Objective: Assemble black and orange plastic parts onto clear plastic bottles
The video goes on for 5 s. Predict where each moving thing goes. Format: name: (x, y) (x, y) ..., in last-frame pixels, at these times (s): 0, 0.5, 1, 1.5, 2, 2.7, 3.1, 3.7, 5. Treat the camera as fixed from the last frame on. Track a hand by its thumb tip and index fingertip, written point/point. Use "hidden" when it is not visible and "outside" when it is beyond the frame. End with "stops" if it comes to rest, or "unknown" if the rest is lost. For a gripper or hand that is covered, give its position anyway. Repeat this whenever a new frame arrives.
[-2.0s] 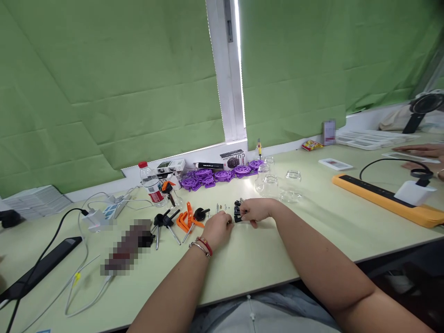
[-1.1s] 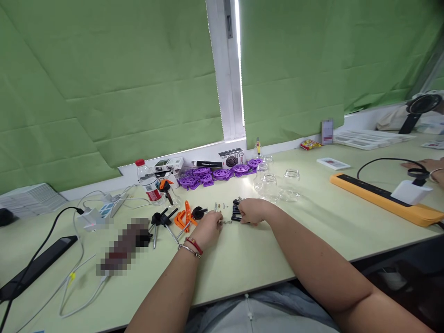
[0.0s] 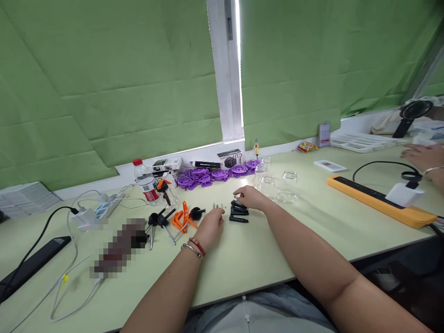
black sprayer head with metal nozzle: (196, 214) (196, 214) (196, 214) (196, 214) (196, 212) (195, 211) (208, 206) (209, 210) (202, 220)
orange trigger lever: hidden hidden hidden hidden hidden hidden (201, 212) (202, 208) (191, 239)
left hand: (219, 220)/(226, 216) (220, 222)/(226, 218) (220, 224)/(226, 220) (219, 218)/(224, 214) (204, 216)/(194, 213) (195, 214)/(198, 211) (206, 211)/(211, 200) (209, 215)/(207, 204) (210, 227)/(210, 219)
right hand: (241, 200)/(234, 196) (239, 199)/(232, 194) (236, 197)/(233, 193) (241, 194)/(236, 188) (249, 204)/(244, 205) (246, 198)/(240, 196) (216, 211)/(210, 206) (218, 213)/(216, 214) (225, 195)/(227, 200)

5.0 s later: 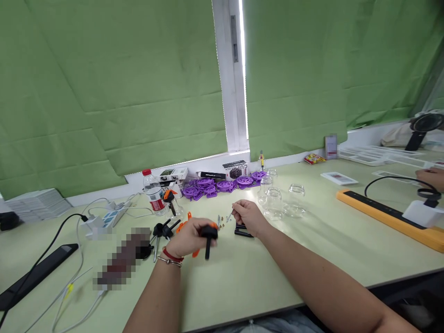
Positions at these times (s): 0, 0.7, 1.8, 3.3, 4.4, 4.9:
black sprayer head with metal nozzle: (208, 232) (198, 210) (220, 204) hidden (156, 251) (156, 251)
orange trigger lever: (196, 252) (202, 226) (196, 218) (194, 227) hidden hidden
black sprayer head with orange trigger: (169, 196) (169, 196) (169, 196) (169, 196) (207, 206) (209, 222)
clear plastic bottle: (175, 209) (175, 209) (175, 209) (175, 209) (215, 243) (213, 256)
black plastic plunger tube: hidden hidden hidden hidden (214, 237) (213, 256)
small metal pin: (230, 216) (215, 224) hidden hidden hidden hidden
left hand: (216, 240)/(216, 231) (201, 215)/(202, 211) (197, 217)/(194, 222) (175, 246)/(173, 243) (211, 208)/(211, 197) (217, 213)/(217, 216)
right hand: (231, 207)/(233, 213) (218, 218)/(217, 225) (227, 207)/(229, 214) (211, 240)/(212, 238) (246, 186)/(243, 201) (231, 205)/(234, 212)

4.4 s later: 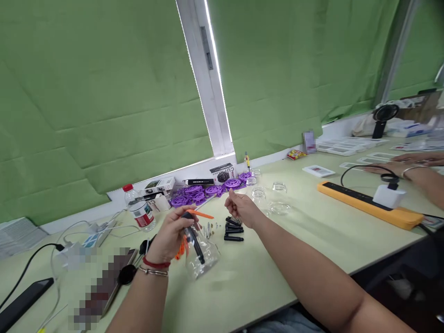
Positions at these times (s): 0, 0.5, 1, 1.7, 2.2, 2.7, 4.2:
black sprayer head with orange trigger: (189, 218) (194, 234) (189, 238) (187, 236) (182, 236) (172, 234) (174, 232)
clear plastic bottle: (201, 256) (200, 270) (194, 269) (191, 269) (186, 270) (188, 259) (200, 225)
black plastic plunger tube: (198, 250) (200, 270) (193, 269) (190, 267) (185, 262) (183, 255) (200, 225)
left hand: (192, 220)/(194, 207) (201, 223)/(202, 226) (197, 225)/(197, 230) (196, 225)/(195, 230) (190, 225)/(192, 229) (176, 220)/(179, 223) (163, 216)/(179, 228)
right hand: (228, 192)/(227, 207) (216, 212)/(220, 219) (213, 216)/(217, 221) (211, 217)/(216, 221) (212, 219)/(213, 217) (217, 229)/(214, 233) (204, 234)/(204, 210)

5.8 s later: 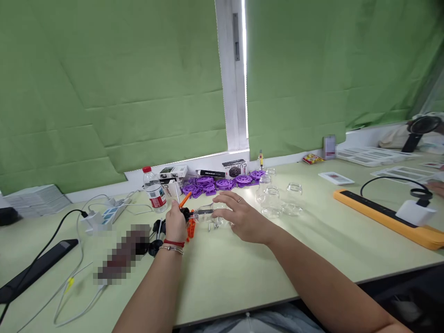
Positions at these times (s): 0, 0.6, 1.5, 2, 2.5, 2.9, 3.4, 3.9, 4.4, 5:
black sprayer head with orange trigger: (185, 214) (189, 214) (191, 215) (194, 216) (198, 211) (204, 200) (210, 206) (212, 210) (212, 214) (213, 221)
clear plastic bottle: (217, 214) (297, 222) (276, 201) (255, 193) stops
black plastic plunger tube: (206, 212) (210, 212) (213, 216) (216, 219) (213, 216) (216, 215) (223, 225) (223, 225) (222, 227) (220, 229)
left hand: (177, 199)/(184, 209) (180, 199)/(187, 208) (183, 199)/(190, 209) (187, 199)/(193, 211) unknown
right hand: (237, 218)/(213, 217) (293, 233)/(301, 218) (270, 212)/(268, 210) (249, 209)/(247, 212) (215, 220)/(218, 225) (218, 214)/(221, 227) (217, 217)/(218, 227) (220, 220)/(221, 225) (219, 223)/(222, 226) (224, 224)/(219, 228)

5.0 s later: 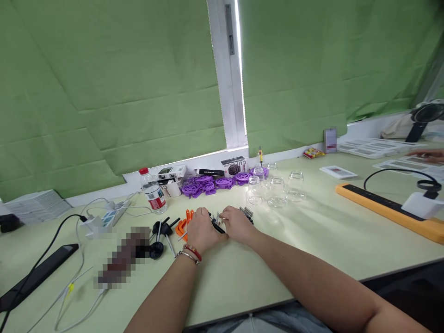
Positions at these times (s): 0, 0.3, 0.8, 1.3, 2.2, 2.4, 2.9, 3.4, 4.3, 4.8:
black sprayer head with orange trigger: (212, 221) (214, 222) (214, 221) (215, 223) (202, 212) (200, 213) (208, 220) (198, 221) stops
black plastic plunger tube: (220, 229) (221, 230) (221, 229) (222, 229) (216, 225) (221, 224) (237, 237) (238, 235) stops
left hand: (220, 233)/(211, 217) (221, 233)/(212, 219) (223, 231)/(213, 219) (228, 234)/(214, 219) (223, 231)/(210, 218) (220, 230)/(208, 219) (218, 225)/(213, 217) (229, 239)/(230, 239) (225, 244)/(226, 242) (223, 232)/(223, 234)

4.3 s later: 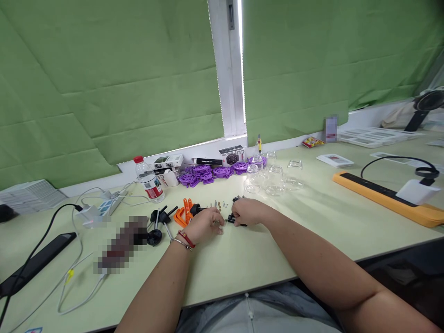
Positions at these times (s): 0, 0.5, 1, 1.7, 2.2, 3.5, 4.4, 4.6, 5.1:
black sprayer head with orange trigger: (196, 209) (196, 209) (196, 209) (196, 209) (196, 209) (196, 209) (195, 208) (195, 208) (205, 201)
small metal spring: (223, 225) (221, 223) (224, 209) hidden hidden hidden hidden hidden hidden
left hand: (222, 231)/(224, 229) (220, 219)/(220, 221) (225, 208)/(225, 211) (221, 225)/(221, 229) (221, 225)/(221, 228) (217, 220)/(221, 225) (202, 209)/(191, 210) (200, 212)/(193, 211) (206, 206)/(203, 199)
right hand: (237, 225)/(241, 222) (231, 204)/(229, 206) (224, 211)/(227, 214) (240, 197)/(236, 199) (242, 199)/(238, 202) (244, 196)/(241, 196) (253, 196)/(253, 196) (251, 199)/(251, 199) (225, 196)/(224, 203)

